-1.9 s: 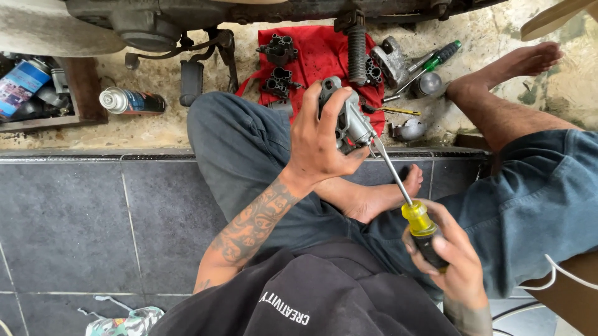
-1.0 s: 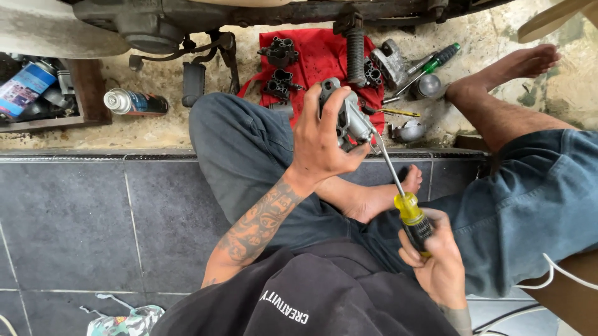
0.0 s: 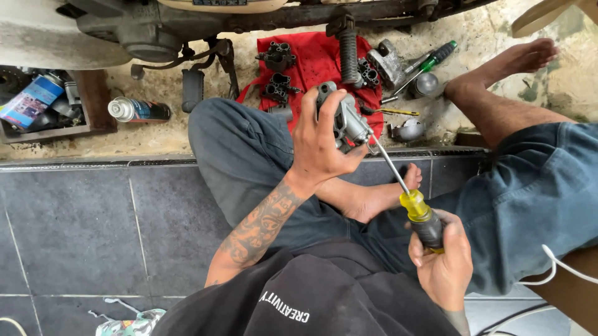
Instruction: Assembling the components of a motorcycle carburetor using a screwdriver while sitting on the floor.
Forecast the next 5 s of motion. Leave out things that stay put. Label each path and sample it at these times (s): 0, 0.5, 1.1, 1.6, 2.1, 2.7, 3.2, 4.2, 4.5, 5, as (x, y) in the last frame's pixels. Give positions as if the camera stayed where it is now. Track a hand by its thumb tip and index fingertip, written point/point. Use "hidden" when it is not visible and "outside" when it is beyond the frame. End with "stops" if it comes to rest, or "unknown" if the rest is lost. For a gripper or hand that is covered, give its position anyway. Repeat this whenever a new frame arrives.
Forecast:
grey metal carburetor body: (346, 119) (346, 121) (347, 126) (349, 125) (344, 121) (377, 124) (383, 157) (329, 130) (332, 138) (332, 137)
screwdriver with yellow and black handle: (412, 202) (416, 202) (414, 210) (414, 213) (449, 186) (468, 144) (462, 158) (450, 226) (451, 228) (443, 228)
left hand: (368, 145)/(341, 95) (370, 146)/(341, 96) (369, 151)/(343, 99) (373, 147)/(342, 100) (333, 129)/(335, 88) (335, 138)/(336, 97) (381, 194)/(384, 126) (349, 164)/(320, 106) (356, 173)/(320, 107) (357, 173)/(320, 106)
right hand: (450, 225)/(427, 215) (460, 224)/(429, 216) (433, 240)/(431, 216) (448, 230)/(423, 213) (419, 214)/(423, 183) (395, 161)/(428, 143) (396, 184)/(430, 158) (458, 244)/(466, 228) (458, 249)/(465, 232) (450, 245)/(459, 233)

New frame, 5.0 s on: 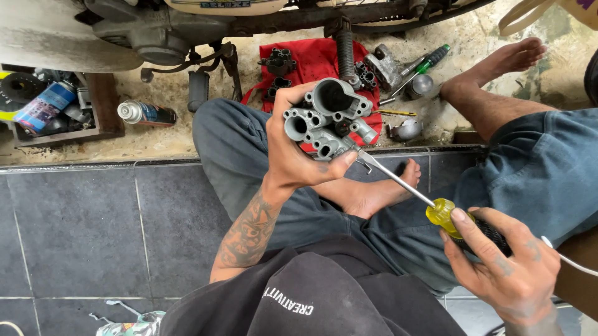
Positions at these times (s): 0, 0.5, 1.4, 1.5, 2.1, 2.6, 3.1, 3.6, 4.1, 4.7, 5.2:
grey metal carburetor body: (329, 118) (329, 119) (325, 125) (326, 124) (328, 121) (335, 115) (332, 116) (329, 150) (322, 182) (335, 193) (337, 192)
screwdriver with yellow and black handle: (440, 211) (441, 215) (442, 219) (442, 220) (447, 216) (449, 202) (436, 198) (440, 237) (453, 271) (472, 278) (468, 268)
left hand: (353, 150)/(317, 88) (353, 151)/(317, 90) (353, 156)/(309, 94) (355, 155)/(311, 94) (356, 152)/(314, 93) (361, 142)/(320, 92) (356, 140)/(318, 107) (353, 173)/(318, 135) (354, 206)/(310, 162) (364, 224)/(314, 174) (368, 226)/(324, 164)
right hand: (448, 228)/(455, 213) (449, 229)/(457, 218) (447, 243)/(460, 216) (455, 251)/(460, 212) (496, 235)/(467, 210) (521, 226)/(492, 202) (491, 243)/(502, 207) (494, 290)/(526, 258) (497, 323)/(539, 289) outside/(562, 313) (471, 294)/(485, 286)

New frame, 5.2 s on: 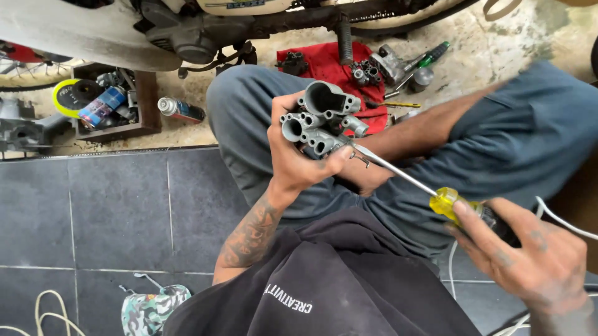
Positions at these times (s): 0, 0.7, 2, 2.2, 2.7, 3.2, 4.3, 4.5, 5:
grey metal carburetor body: (320, 119) (341, 69) (350, 60) (352, 60) (351, 56) (304, 45) (321, 78) (326, 80) (319, 72)
screwdriver with yellow and black handle: (445, 201) (441, 165) (444, 159) (444, 161) (440, 163) (404, 160) (349, 81) stops
left hand: (346, 146)/(310, 96) (358, 98)/(331, 63) (367, 82)/(340, 58) (368, 82)/(340, 58) (368, 82)/(340, 56) (324, 64)/(296, 43) (345, 99)/(302, 48) (350, 100)/(307, 52) (340, 89)/(310, 49)
right hand: (451, 227)/(458, 211) (453, 191)/(461, 156) (458, 172)/(464, 139) (457, 174)/(464, 141) (458, 178)/(458, 146) (406, 168)/(411, 152) (360, 103)/(355, 121) (363, 100)/(359, 127) (359, 110)/(357, 118)

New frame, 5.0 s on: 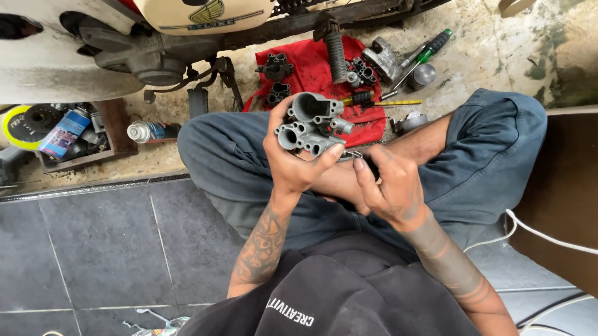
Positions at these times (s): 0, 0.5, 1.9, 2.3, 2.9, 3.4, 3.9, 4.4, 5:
grey metal carburetor body: (313, 124) (329, 139) (322, 203) (349, 198) (349, 185) (349, 188) (295, 154) (341, 188) (326, 168)
left hand: (341, 145)/(299, 95) (354, 160)/(317, 109) (340, 222)/(310, 172) (364, 216)/(341, 167) (366, 208)/(344, 157) (365, 209)/(344, 162) (324, 170)/(290, 129) (357, 212)/(332, 161) (346, 182)/(316, 140)
right hand: (363, 159)/(359, 162) (366, 157)/(366, 187) (355, 236)/(353, 240) (376, 235)/(375, 243) (370, 221)/(365, 227) (375, 227)/(374, 242) (355, 212)/(356, 213) (379, 221)/(367, 233) (375, 224)/(362, 229)

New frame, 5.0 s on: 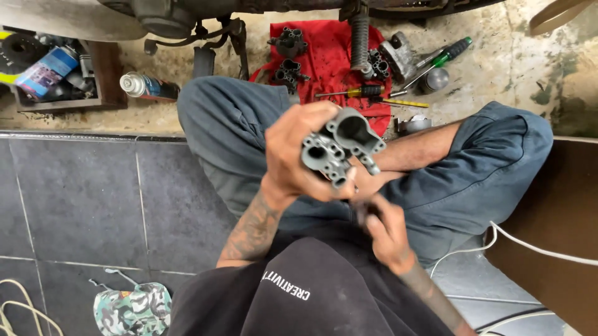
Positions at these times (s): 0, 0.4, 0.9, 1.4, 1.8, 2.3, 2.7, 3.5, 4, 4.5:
grey metal carburetor body: (341, 147) (353, 161) (288, 113) (306, 135) (259, 91) (302, 125) (265, 92) (253, 95) (290, 80) (296, 77)
left hand: (359, 165)/(336, 115) (368, 182)/(349, 130) (339, 144)/(308, 100) (337, 154)/(308, 118) (283, 105)/(244, 72) (322, 138)/(290, 103) (291, 111)/(251, 75) (300, 128)/(270, 91) (284, 84)/(286, 71) (287, 85)/(292, 74)
right hand: (371, 214)/(355, 218) (368, 196)/(364, 217) (368, 221)/(361, 225) (337, 180)/(339, 203) (345, 213)/(341, 215) (326, 176)/(329, 193) (336, 212)/(330, 227) (343, 188)/(346, 205) (338, 106)/(333, 99) (326, 114)/(326, 113)

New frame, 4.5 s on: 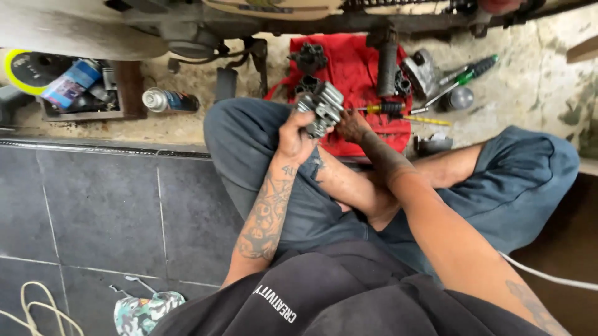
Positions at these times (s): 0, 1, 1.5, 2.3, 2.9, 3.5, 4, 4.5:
grey metal carburetor body: (321, 107) (335, 123) (292, 125) (297, 117) (303, 108) (357, 136) (353, 133) (353, 132)
thin yellow pencil-like tool: (427, 119) (427, 119) (427, 119) hidden hidden (457, 122) (450, 123) (443, 132)
left hand: (313, 116)/(317, 104) (319, 132)/(328, 119) (264, 121)/(299, 107) (267, 116)/(294, 107) (281, 102)/(301, 98) (349, 125)/(354, 121) (348, 125)/(354, 125) (347, 124)/(348, 111)
right hand: (343, 129)/(342, 127) (368, 141)/(368, 135) (429, 123)/(430, 117) (411, 118)/(410, 122) (397, 128)/(395, 116) (416, 118)/(429, 120) (404, 124)/(419, 131) (410, 121)/(420, 130)

